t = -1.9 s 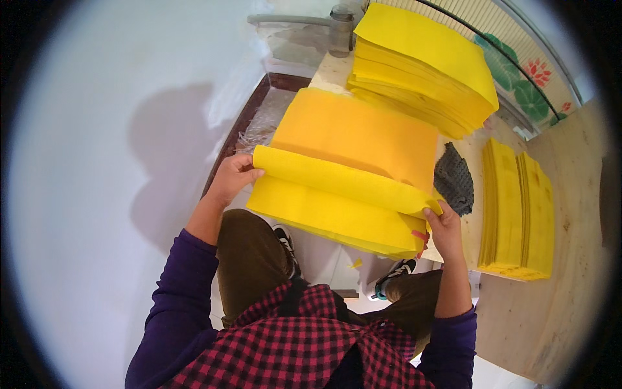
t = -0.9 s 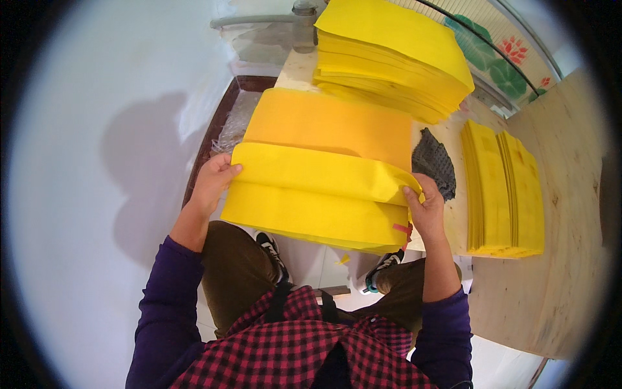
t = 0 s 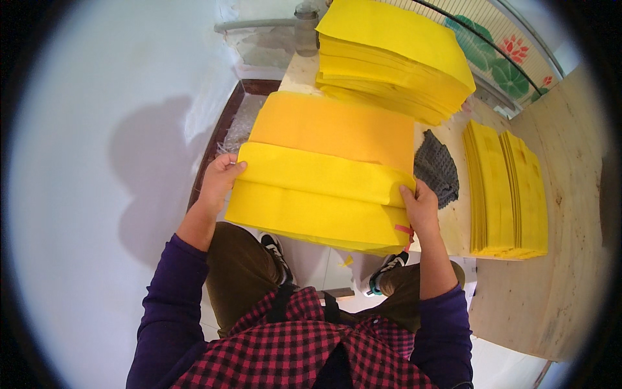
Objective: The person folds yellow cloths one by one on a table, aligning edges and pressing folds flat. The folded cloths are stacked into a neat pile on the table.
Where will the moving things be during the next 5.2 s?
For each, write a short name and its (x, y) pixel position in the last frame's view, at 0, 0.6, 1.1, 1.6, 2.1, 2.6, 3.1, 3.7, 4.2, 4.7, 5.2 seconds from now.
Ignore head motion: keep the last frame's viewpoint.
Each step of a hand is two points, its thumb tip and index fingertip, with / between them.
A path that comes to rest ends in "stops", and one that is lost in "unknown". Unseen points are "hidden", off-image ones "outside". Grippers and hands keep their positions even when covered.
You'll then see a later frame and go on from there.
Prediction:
small red paper strip: (402, 229) (402, 229) (402, 229) (402, 229) (402, 229) (402, 229) hidden hidden hidden (405, 224) (444, 208)
left hand: (244, 164)/(246, 163) (246, 166)/(245, 168) (248, 165)/(245, 162) (291, 175)/(290, 147) (321, 182)/(313, 152) (317, 180)/(313, 152) (279, 164)/(266, 139) (263, 163)/(252, 138) (300, 181)/(300, 155) unknown
right hand: (403, 187)/(406, 182) (400, 187)/(406, 185) (399, 189)/(414, 183) (400, 189)/(413, 181) (406, 181)/(420, 166) (302, 182)/(326, 156) (359, 180)/(391, 161) (355, 177)/(389, 159) (375, 175)/(395, 156) (403, 224)/(408, 224) (447, 207)/(448, 202)

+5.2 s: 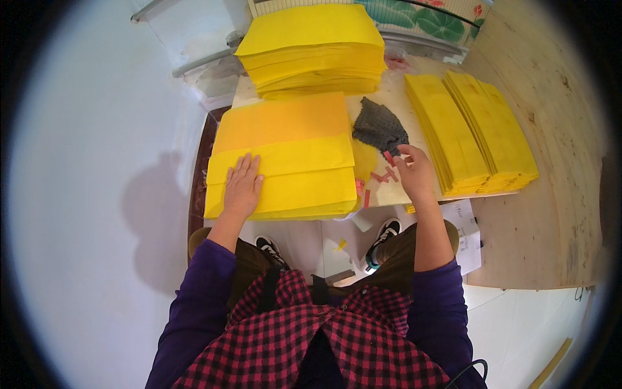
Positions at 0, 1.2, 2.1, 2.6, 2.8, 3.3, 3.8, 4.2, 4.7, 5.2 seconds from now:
yellow cloth with orange inner face: (282, 143) (275, 147) (279, 156) (279, 157) (270, 158) (276, 157) (274, 156) (282, 159) (283, 157) (276, 161)
low stack of flat yellow cloths: (289, 194) (282, 198) (279, 207) stops
left hand: (259, 177)/(256, 157) (246, 186)/(251, 172) (279, 186)/(271, 160) (217, 189)/(205, 173) (206, 200)/(203, 190) (208, 204)/(219, 202) (205, 184)/(212, 182) (218, 161)/(220, 159) (224, 148)/(226, 145) (217, 165)/(213, 158)
right hand: (394, 157)/(396, 152) (335, 176)/(327, 164) (292, 195)/(301, 158) (333, 184)/(346, 152) (335, 192)/(342, 173) (374, 185)/(358, 189) (371, 167)/(361, 172) (361, 142)/(357, 146) (345, 124)/(346, 124) (350, 135)/(344, 129)

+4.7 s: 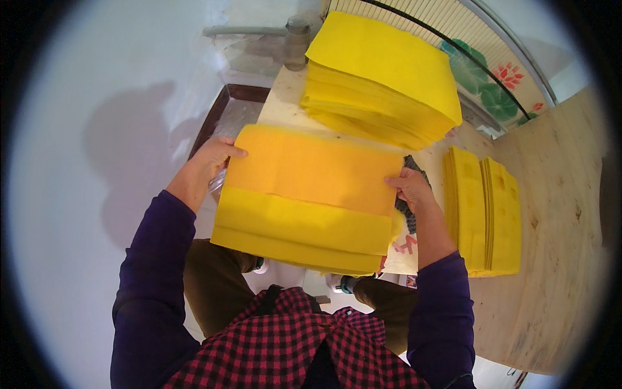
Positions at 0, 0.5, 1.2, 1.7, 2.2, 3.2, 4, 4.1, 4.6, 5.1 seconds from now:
yellow cloth with orange inner face: (311, 190) (304, 195) (302, 200) (305, 201) (305, 203) (292, 208) (288, 200) (288, 200) (295, 200) (299, 202)
left hand: (245, 153)/(247, 149) (232, 172)/(230, 163) (197, 155)/(214, 136) (310, 191)/(308, 165) (306, 195)/(304, 170) (303, 206)/(303, 184) (335, 191)/(328, 169) (330, 193)/(321, 169) (268, 175)/(250, 152) (260, 175)/(241, 152)
right hand: (385, 178)/(385, 176) (387, 192)/(384, 185) (376, 208)/(379, 200) (388, 206)/(385, 195) (403, 195)/(389, 182) (368, 208)/(376, 184) (324, 204)/(343, 180) (325, 203)/(343, 180) (332, 206)/(357, 185) (306, 202)/(335, 178)

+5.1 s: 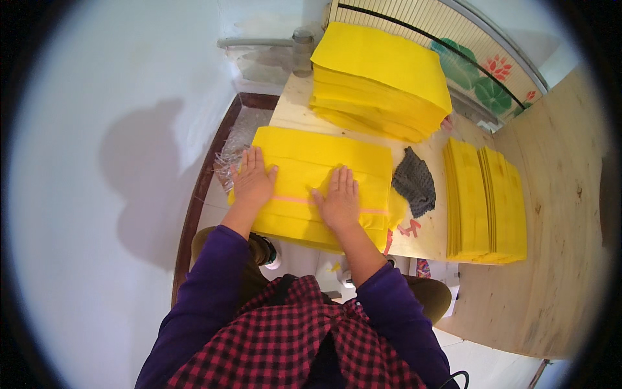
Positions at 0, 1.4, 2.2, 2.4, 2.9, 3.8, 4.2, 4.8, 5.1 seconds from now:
yellow cloth with orange inner face: (309, 192) (299, 191) (314, 196) (328, 217) (391, 235) (472, 199) (472, 203) stops
left hand: (274, 168)/(256, 148) (235, 171)/(228, 165) (282, 231)/(301, 232) (280, 213)/(301, 205) (344, 200)/(357, 193) (457, 152)/(457, 155) (461, 152)/(459, 150) (450, 164)/(450, 167) (452, 163)/(452, 166)
right hand: (316, 191)/(341, 170) (356, 186)/(364, 172) (363, 178)/(367, 167) (379, 209)/(382, 199) (421, 274)/(426, 267) (481, 250)/(485, 247) (480, 251)/(483, 248) (474, 274)/(473, 268) (474, 273)/(472, 266)

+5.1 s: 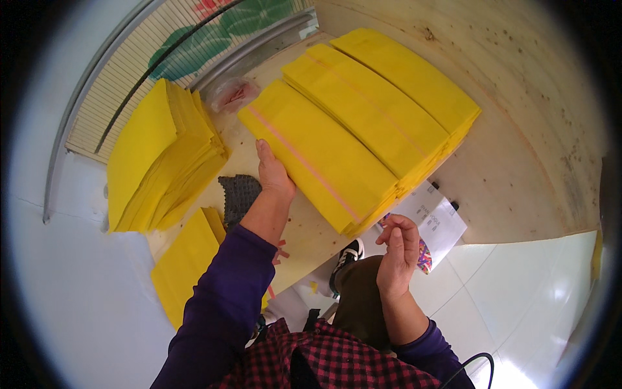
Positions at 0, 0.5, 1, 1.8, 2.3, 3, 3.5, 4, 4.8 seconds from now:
yellow cloth with orange inner face: (319, 156) (321, 155) (321, 155) (299, 152) stops
low stack of flat yellow cloths: (190, 263) (190, 263) (190, 263) (190, 263) (190, 263) (229, 260) (228, 259) stops
left hand: (259, 140)/(277, 131) (262, 147)/(284, 134) (267, 150)/(288, 143) (173, 323)/(183, 303) (177, 335)/(177, 333) (183, 313)/(180, 305) (180, 305)/(177, 297) (176, 300)/(172, 292) (176, 310)/(174, 303)
right hand: (399, 228)/(392, 219) (404, 224)/(394, 215) (405, 222)/(394, 215) (385, 231)/(376, 225) (243, 290)/(238, 284) (232, 268)/(228, 259) (230, 267)/(225, 257) (224, 263)/(219, 253) (226, 273)/(222, 261)

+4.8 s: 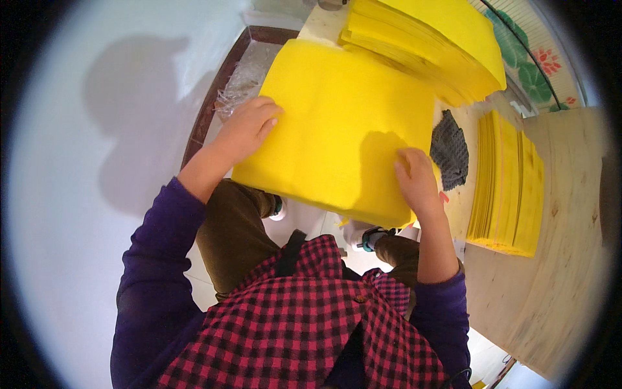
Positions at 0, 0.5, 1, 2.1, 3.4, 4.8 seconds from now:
low stack of flat yellow cloths: (338, 131) (340, 131) (340, 129) (344, 131) (370, 137) (385, 141)
left hand: (270, 126)/(277, 117) (272, 135)/(277, 127) (265, 128)/(273, 119) (266, 148)/(270, 143) (389, 219)/(405, 186) (385, 218)/(399, 186)
right hand: (400, 169)/(401, 156) (392, 179)/(394, 165) (397, 170)/(400, 156) (407, 242)/(412, 227) (395, 245)/(393, 238) (406, 196)/(404, 195)

